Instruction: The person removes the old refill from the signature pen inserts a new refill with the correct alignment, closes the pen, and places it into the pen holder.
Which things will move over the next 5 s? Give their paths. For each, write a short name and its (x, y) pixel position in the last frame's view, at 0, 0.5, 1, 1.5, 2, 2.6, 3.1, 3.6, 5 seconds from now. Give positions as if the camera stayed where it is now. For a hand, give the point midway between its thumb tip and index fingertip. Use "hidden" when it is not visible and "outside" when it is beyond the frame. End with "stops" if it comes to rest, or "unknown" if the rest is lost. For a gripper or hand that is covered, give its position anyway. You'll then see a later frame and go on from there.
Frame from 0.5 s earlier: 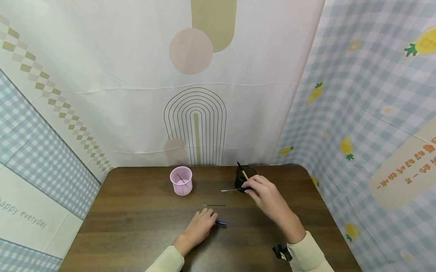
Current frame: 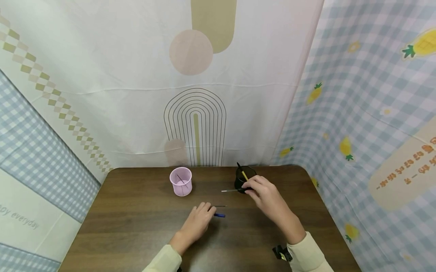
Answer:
blue pen barrel: (217, 215) (216, 207) (213, 200) (213, 193) (214, 190) (216, 189) (219, 188) (222, 187) (228, 188)
left hand: (212, 214) (209, 207) (207, 199) (209, 193) (210, 190) (212, 189) (211, 187) (214, 186) (219, 188)

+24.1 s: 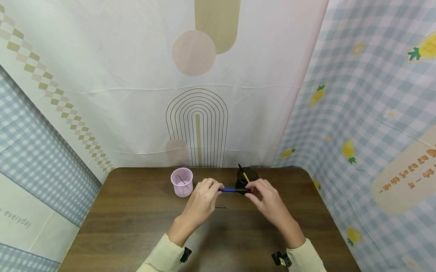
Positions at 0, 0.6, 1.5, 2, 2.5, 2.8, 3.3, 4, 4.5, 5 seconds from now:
blue pen barrel: (227, 190) (228, 192) (227, 193) (228, 193) (230, 193) (231, 193) (231, 193) (241, 179) (248, 173) (253, 172)
black pen grip section with refill: (242, 190) (242, 192) (243, 192) (243, 193) (244, 193) (244, 193) (244, 194) (258, 180) (263, 173) (265, 170)
left hand: (224, 189) (225, 191) (225, 194) (226, 194) (227, 194) (228, 194) (229, 193) (216, 190) (208, 196) (206, 202)
right hand: (248, 192) (248, 193) (249, 193) (248, 194) (244, 194) (243, 194) (243, 195) (258, 182) (263, 174) (264, 170)

